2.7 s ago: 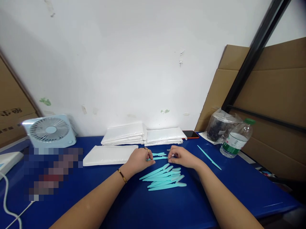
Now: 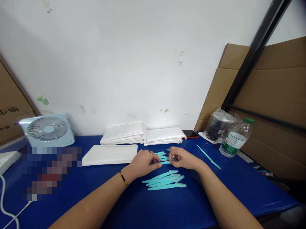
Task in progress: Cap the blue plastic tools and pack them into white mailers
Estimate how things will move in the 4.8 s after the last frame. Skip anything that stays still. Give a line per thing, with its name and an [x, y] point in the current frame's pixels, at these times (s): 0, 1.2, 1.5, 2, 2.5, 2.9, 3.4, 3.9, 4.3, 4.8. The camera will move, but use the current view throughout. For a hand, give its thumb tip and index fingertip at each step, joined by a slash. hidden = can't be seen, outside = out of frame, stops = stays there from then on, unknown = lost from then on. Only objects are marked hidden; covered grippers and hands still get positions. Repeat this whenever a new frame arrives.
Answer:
blue plastic tool: [167, 187] [167, 187] [167, 187] [167, 187] [167, 187] [167, 187] [167, 187] [167, 187] [167, 187] [167, 179]
blue plastic tool: [166, 183] [166, 183] [166, 183] [166, 183] [166, 183] [166, 183] [166, 183] [166, 179] [160, 169] hidden
blue plastic tool: hidden hidden hidden [157, 180] [157, 180] [157, 180] [148, 170] hidden hidden hidden
blue plastic tool: hidden hidden hidden [169, 177] [161, 164] [153, 158] hidden hidden hidden hidden
blue plastic tool: hidden [160, 166] [159, 159] hidden hidden hidden hidden hidden hidden hidden
left hand: [159, 162]/[158, 162] [155, 165]/[155, 167] [155, 162]/[155, 161] [161, 173]/[158, 174] [160, 165]/[157, 165] [154, 161]/[153, 158] [156, 164]/[154, 162] [164, 181]/[162, 179] [157, 170]/[155, 172] [166, 183]/[162, 182]
right hand: [174, 164]/[172, 164] [172, 165]/[172, 164] [175, 158]/[175, 159] [174, 173]/[172, 171] [172, 164]/[173, 163] [173, 162]/[173, 159] [173, 161]/[174, 161] [180, 181]/[178, 178] [178, 166]/[177, 165] [180, 181]/[178, 177]

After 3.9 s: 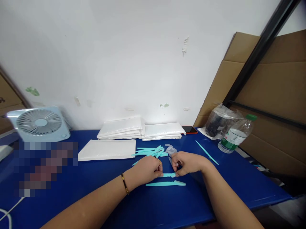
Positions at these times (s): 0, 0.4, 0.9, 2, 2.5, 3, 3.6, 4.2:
blue plastic tool: [166, 184] [166, 184] [166, 175] [164, 181] stops
blue plastic tool: [165, 175] [159, 165] hidden hidden hidden hidden hidden hidden
left hand: [163, 176]/[160, 174] [156, 166]/[153, 167] [164, 179]/[160, 177] [155, 155]/[156, 148] [151, 156]/[153, 160] [149, 150]/[151, 153] [153, 156]/[155, 155] [151, 154]/[150, 157]
right hand: [179, 176]/[176, 173] [177, 162]/[176, 161] [179, 177]/[176, 172] [170, 147]/[168, 148] [174, 153]/[172, 153] [168, 150]/[166, 152] [170, 155]/[168, 154] [172, 151]/[169, 151]

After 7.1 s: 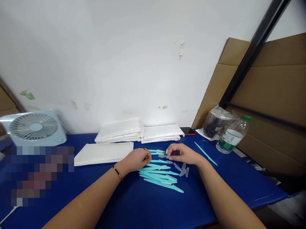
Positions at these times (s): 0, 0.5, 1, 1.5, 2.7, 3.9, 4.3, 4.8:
blue plastic tool: [155, 162] [151, 160] [153, 159] [153, 158] [155, 153] [156, 153] hidden hidden
left hand: [149, 159]/[150, 162] [143, 160]/[144, 162] [147, 158]/[147, 160] [148, 157]/[147, 160] [151, 150]/[151, 153] [154, 153]/[155, 152] [152, 153]/[153, 149] [155, 151]/[154, 143]
right hand: [170, 159]/[169, 158] [168, 159]/[167, 159] [166, 159]/[164, 158] [164, 159]/[163, 159] [169, 147]/[166, 145] [162, 155]/[161, 152] [172, 156]/[171, 156] [174, 153]/[172, 151]

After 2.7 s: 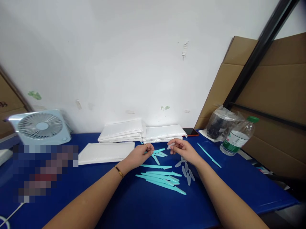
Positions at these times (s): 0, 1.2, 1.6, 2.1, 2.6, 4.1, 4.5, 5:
blue plastic tool: [157, 167] [157, 167] [157, 167] [157, 167] [157, 167] [159, 160] hidden hidden
blue plastic tool: hidden hidden hidden hidden hidden [163, 172] [161, 165] [159, 165]
left hand: [154, 151]/[153, 154] [156, 154]/[157, 153] [154, 153]/[155, 150] [157, 152]/[156, 144] [157, 162]/[158, 154] [157, 161]/[158, 159] [156, 165]/[154, 165] [154, 165]/[151, 166]
right hand: [171, 148]/[168, 146] [165, 156]/[163, 153] [174, 158]/[173, 157] [176, 154]/[174, 152] [178, 156]/[179, 156] [175, 162]/[172, 161] [176, 164]/[176, 163] [183, 167]/[180, 167]

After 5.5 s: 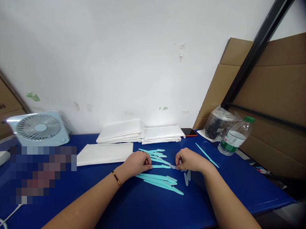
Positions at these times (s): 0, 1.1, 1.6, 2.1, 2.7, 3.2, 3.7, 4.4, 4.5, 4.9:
blue plastic tool: hidden hidden hidden hidden [158, 174] [158, 174] [162, 174] [159, 160] [159, 160] hidden
right hand: [179, 169]/[178, 168] [185, 156]/[180, 153] [177, 160]/[176, 158] [180, 156]/[176, 154] [176, 157]/[174, 159] [172, 159]/[170, 159] [185, 163]/[184, 160] [171, 163]/[171, 162] [169, 161]/[168, 161] [185, 172]/[184, 167]

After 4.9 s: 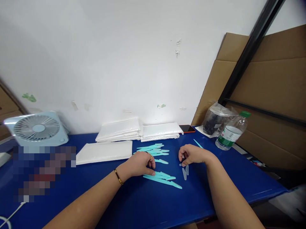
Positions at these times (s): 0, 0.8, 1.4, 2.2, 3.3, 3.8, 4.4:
blue plastic tool: hidden [155, 169] [155, 169] [156, 155] [156, 152] [156, 154] hidden
clear plastic cap: [187, 170] [187, 170] [187, 170] [173, 172] [168, 147] [165, 151] hidden
clear plastic cap: [182, 164] [168, 159] [164, 156] hidden hidden hidden hidden
left hand: [156, 174]/[154, 170] [156, 160]/[153, 161] [155, 158]/[154, 157] [152, 156]/[152, 158] [151, 153]/[149, 157] [152, 154]/[150, 159] [149, 152]/[150, 151]
right hand: [183, 167]/[182, 162] [170, 160]/[170, 160] [165, 156]/[165, 156] [180, 173]/[175, 173] [173, 153]/[171, 153] [169, 157]/[166, 157] [174, 138]/[170, 129]

